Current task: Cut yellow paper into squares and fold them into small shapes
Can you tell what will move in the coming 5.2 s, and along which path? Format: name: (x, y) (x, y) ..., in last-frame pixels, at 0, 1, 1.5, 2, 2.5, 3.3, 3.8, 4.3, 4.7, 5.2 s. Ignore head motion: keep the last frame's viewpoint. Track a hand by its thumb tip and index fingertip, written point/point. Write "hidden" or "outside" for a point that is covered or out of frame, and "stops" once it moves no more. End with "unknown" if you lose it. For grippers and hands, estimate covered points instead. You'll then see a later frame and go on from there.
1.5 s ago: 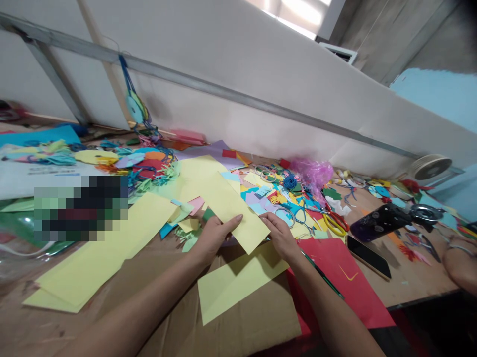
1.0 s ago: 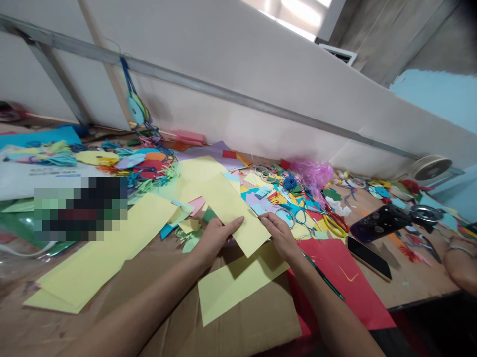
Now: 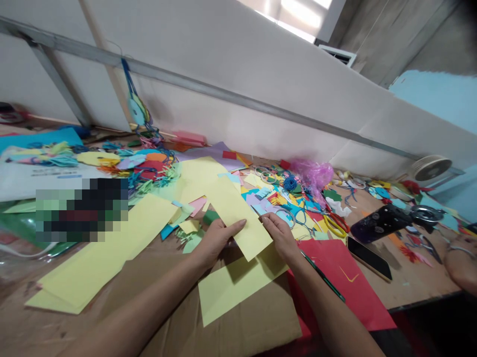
yellow paper strip: (238, 217) (239, 223) (242, 228) (243, 230) (242, 229) (242, 229) (243, 230) stops
left hand: (249, 221)/(251, 221) (239, 211)/(239, 214) (243, 214)/(243, 214) (244, 216)/(246, 215) stops
right hand: (263, 217)/(259, 224) (257, 229)/(262, 226) (260, 220)/(255, 221) stops

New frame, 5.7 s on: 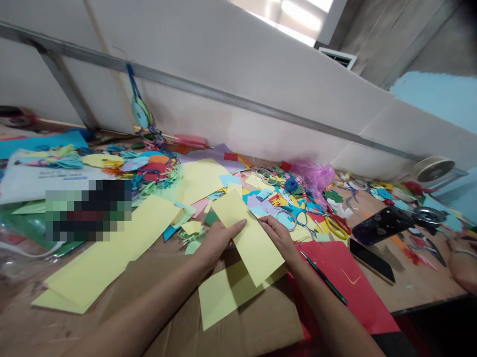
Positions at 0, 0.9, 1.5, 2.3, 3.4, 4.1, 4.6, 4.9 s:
yellow paper strip: (248, 236) (250, 240) (252, 244) (250, 239) (254, 244) (256, 248) (258, 252) (260, 257)
left hand: (249, 220)/(248, 219) (251, 223)/(251, 220) (254, 227)/(254, 221) (246, 218)/(248, 217) (252, 222)/(253, 219) (254, 227)/(256, 224) (256, 229)/(257, 226) (257, 233)/(258, 231)

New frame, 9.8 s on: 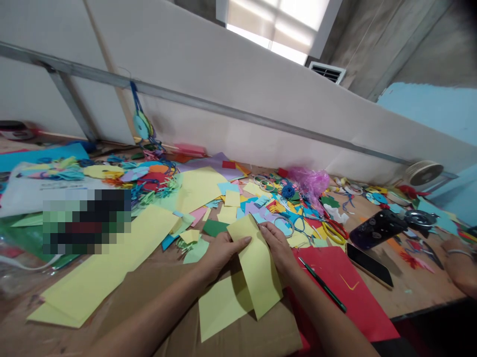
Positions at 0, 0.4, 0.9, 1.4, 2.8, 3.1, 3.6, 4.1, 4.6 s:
yellow paper strip: (257, 265) (253, 251) (237, 226) (235, 218) (231, 218) (228, 220) (225, 219) (222, 219) (218, 211)
small metal scissors: (259, 226) (260, 217) (260, 222) hidden hidden hidden hidden hidden (269, 239)
left hand: (254, 240)/(255, 237) (248, 230)/(249, 232) (232, 215)/(228, 218) (238, 218)/(238, 218) (257, 237)/(257, 241) (252, 235)/(251, 236) (251, 235)/(249, 234) (252, 234)/(248, 229) (247, 228)/(243, 227)
right hand: (260, 227)/(258, 234) (264, 222)/(259, 227) (263, 223)/(256, 222) (258, 230)/(260, 232) (259, 230)/(264, 231) (257, 230)/(262, 219) (259, 228)/(263, 231) (259, 228)/(261, 231) (272, 219)/(273, 217)

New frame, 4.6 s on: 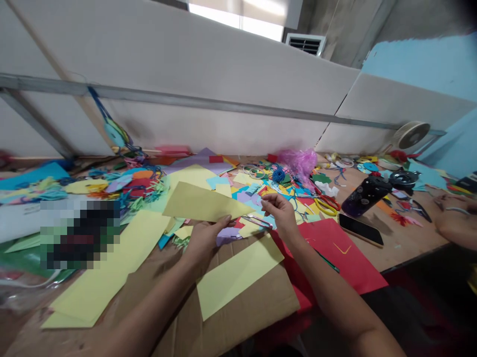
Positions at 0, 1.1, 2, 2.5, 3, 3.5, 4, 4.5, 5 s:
yellow paper strip: (204, 204) (230, 195) (254, 211) (249, 226) (249, 229) (249, 227) (251, 221) (254, 211) (256, 210)
left hand: (235, 215)/(233, 216) (235, 213)/(238, 218) (240, 222)/(238, 230) (238, 223)/(234, 232) (238, 218)/(237, 230) (238, 218)/(234, 232) (234, 215)/(228, 230) (232, 215)/(229, 230) (236, 218)/(233, 232)
right hand: (259, 203)/(261, 201) (244, 217)/(249, 220) (246, 221)/(243, 214) (248, 220)/(248, 218) (248, 221)/(245, 219) (249, 220)/(248, 218) (256, 212)/(254, 208) (242, 221)/(243, 214) (246, 215)/(245, 214)

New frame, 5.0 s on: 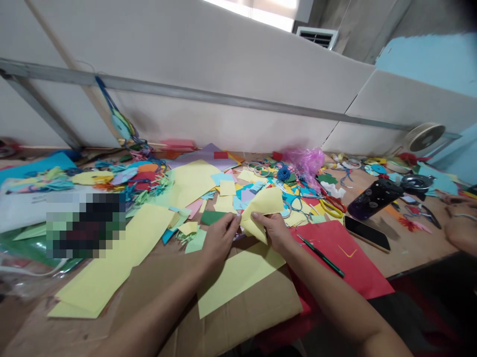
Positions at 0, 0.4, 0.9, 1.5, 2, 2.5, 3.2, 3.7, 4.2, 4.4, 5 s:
yellow paper strip: (261, 208) (262, 207) (259, 208) (255, 202) (257, 204) (252, 206) (255, 219) (249, 194) (254, 200) stops
right hand: (251, 214)/(250, 212) (253, 213)/(251, 210) (252, 213)/(250, 212) (250, 215)/(252, 216) (250, 216)/(249, 210) (269, 199)/(269, 195) (259, 197)/(263, 201) (246, 210)/(254, 215) (247, 214)/(250, 215) (251, 212)/(256, 216) (250, 215)/(253, 218)

